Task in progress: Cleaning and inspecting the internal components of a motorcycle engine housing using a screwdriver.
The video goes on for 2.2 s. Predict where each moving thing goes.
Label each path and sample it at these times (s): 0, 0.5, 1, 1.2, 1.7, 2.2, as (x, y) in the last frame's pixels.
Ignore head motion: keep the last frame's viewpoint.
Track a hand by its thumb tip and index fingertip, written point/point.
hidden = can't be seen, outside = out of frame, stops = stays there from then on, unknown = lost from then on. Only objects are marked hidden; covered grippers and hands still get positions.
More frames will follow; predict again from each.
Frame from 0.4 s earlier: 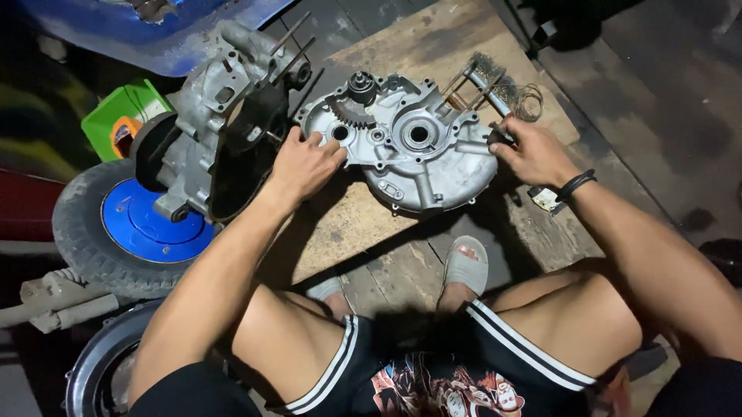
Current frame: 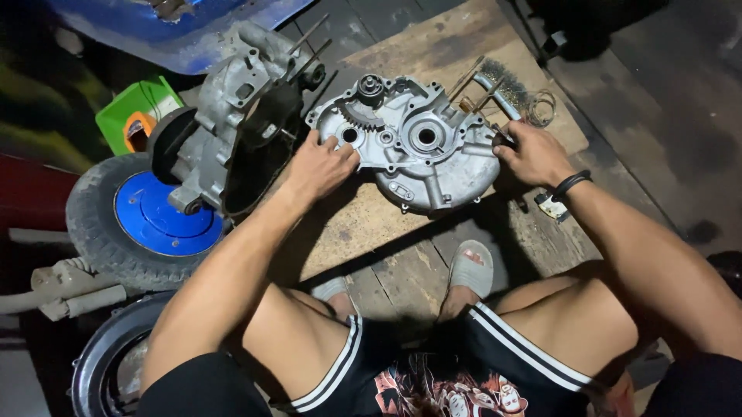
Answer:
black and yellow screwdriver: (504, 139) (502, 144) (508, 136) (548, 161) (557, 162) (516, 139)
right hand: (497, 155)/(503, 140) (495, 156)/(502, 146) (500, 145)/(508, 137) (523, 125)/(525, 126) (547, 141)/(547, 128) (508, 144)/(513, 137)

